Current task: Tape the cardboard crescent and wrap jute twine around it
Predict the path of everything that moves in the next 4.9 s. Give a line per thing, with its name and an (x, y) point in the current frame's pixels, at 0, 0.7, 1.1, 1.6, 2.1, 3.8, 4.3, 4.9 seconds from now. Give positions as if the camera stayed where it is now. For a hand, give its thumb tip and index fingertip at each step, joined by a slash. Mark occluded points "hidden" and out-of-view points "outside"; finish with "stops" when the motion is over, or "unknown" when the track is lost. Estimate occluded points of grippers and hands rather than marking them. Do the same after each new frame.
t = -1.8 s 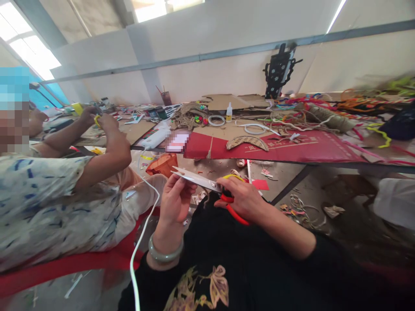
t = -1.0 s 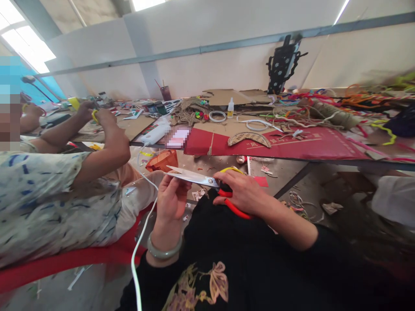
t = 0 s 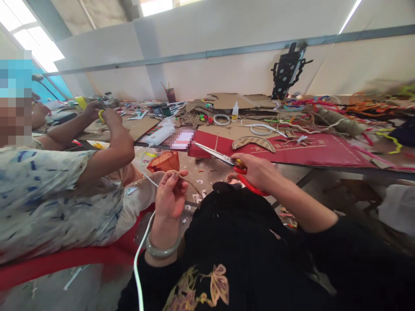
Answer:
red and yellow handled scissors: (235, 163) (345, 136) (341, 142) (341, 142) (341, 142) hidden hidden hidden
short piece of jute twine: (189, 181) (235, 157) (261, 149) (250, 157) (255, 153) hidden hidden hidden
left hand: (179, 173)/(176, 176) (224, 149)/(217, 151) (255, 145)/(248, 149) (247, 157)/(249, 155) (251, 153)/(252, 152) (215, 146)/(218, 148) (214, 147)/(217, 150) (208, 150)/(210, 155)
right hand: (228, 176)/(229, 160) (343, 144)/(348, 134) (271, 145)/(262, 140) (253, 157)/(250, 162) (258, 152)/(256, 158) unknown

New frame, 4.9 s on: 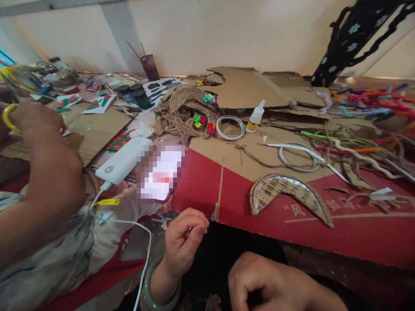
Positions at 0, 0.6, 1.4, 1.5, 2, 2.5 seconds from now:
white charging cable: (149, 232) (149, 232) (149, 232) (149, 232) (149, 232) (99, 196)
left hand: (203, 224)/(207, 234) (187, 222)/(192, 230) (188, 218)/(191, 225) (188, 218)/(191, 225) (182, 223)/(186, 233) (96, 206)/(99, 205)
right hand: outside (196, 288)/(197, 282) (191, 267)/(189, 266) (191, 267)/(188, 266) (187, 261)/(186, 262) (141, 246)/(141, 248)

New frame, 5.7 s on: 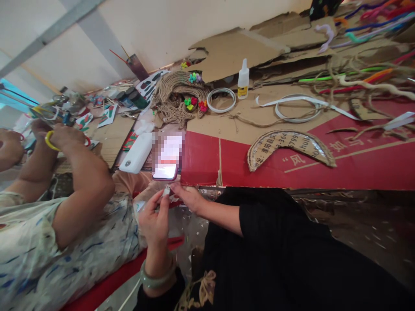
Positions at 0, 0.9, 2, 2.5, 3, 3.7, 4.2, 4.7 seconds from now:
white charging cable: (156, 220) (154, 223) (149, 246) (148, 256) (156, 252) (126, 240) (119, 235) (119, 233)
left hand: (164, 194)/(161, 190) (166, 198)/(163, 194) (166, 200)/(167, 196) (167, 204)/(168, 199) (176, 207)/(175, 201) (130, 197)/(129, 192) (123, 182)/(122, 178) (124, 183)/(125, 179)

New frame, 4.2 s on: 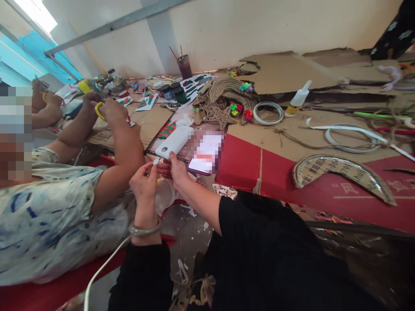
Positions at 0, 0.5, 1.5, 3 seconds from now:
white charging cable: (139, 216) (140, 214) (143, 219) (150, 221)
left hand: (156, 166)/(153, 162) (157, 168)/(156, 164) (160, 172)/(159, 168) (168, 171)/(166, 167)

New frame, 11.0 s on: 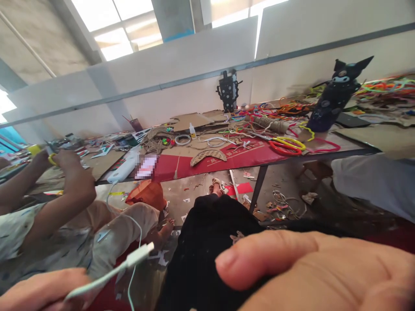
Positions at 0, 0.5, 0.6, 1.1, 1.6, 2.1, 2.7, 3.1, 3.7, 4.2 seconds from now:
white charging cable: hidden hidden hidden (121, 219) (139, 197) (143, 192) (148, 195) (148, 193) (148, 190) (157, 190)

